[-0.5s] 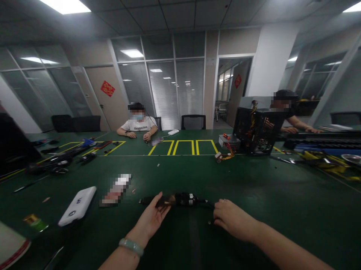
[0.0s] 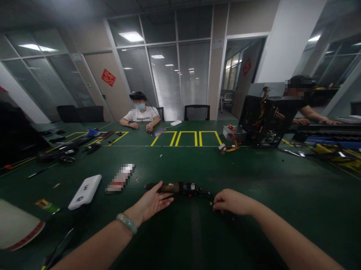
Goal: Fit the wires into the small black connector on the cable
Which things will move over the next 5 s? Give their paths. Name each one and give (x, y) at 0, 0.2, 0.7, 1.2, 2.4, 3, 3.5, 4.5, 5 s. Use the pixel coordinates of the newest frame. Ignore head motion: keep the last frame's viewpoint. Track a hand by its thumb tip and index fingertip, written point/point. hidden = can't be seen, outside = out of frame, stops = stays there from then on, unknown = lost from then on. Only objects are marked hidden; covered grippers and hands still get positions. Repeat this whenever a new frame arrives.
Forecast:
black and brown cylindrical tool with cable: (175, 188) (177, 187) (175, 190) (171, 205) (177, 187) stops
left hand: (165, 182)/(169, 188) (165, 184)/(170, 191) (193, 189)/(191, 179) (198, 214)/(196, 199) (203, 188)/(203, 187) stops
right hand: (214, 206)/(215, 210) (214, 202)/(214, 207) (213, 197)/(212, 201) (213, 210)/(213, 210) (208, 188)/(208, 189) (211, 191)/(208, 190) stops

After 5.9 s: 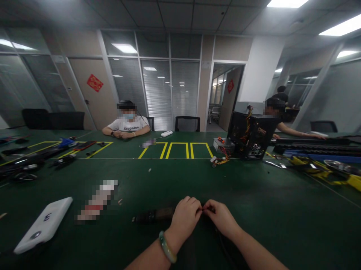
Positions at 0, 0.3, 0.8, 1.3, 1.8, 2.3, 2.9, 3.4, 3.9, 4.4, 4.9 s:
left hand: (200, 211)/(200, 211) (200, 210)/(201, 210) (200, 215)/(203, 210) (193, 220)/(197, 202) (198, 216)/(201, 209) (202, 212)/(200, 210) stops
right hand: (206, 210)/(204, 211) (206, 211)/(204, 211) (206, 212)/(206, 216) (205, 211)/(204, 215) (206, 211)/(206, 215) (207, 212)/(206, 215) (208, 213)/(207, 218) stops

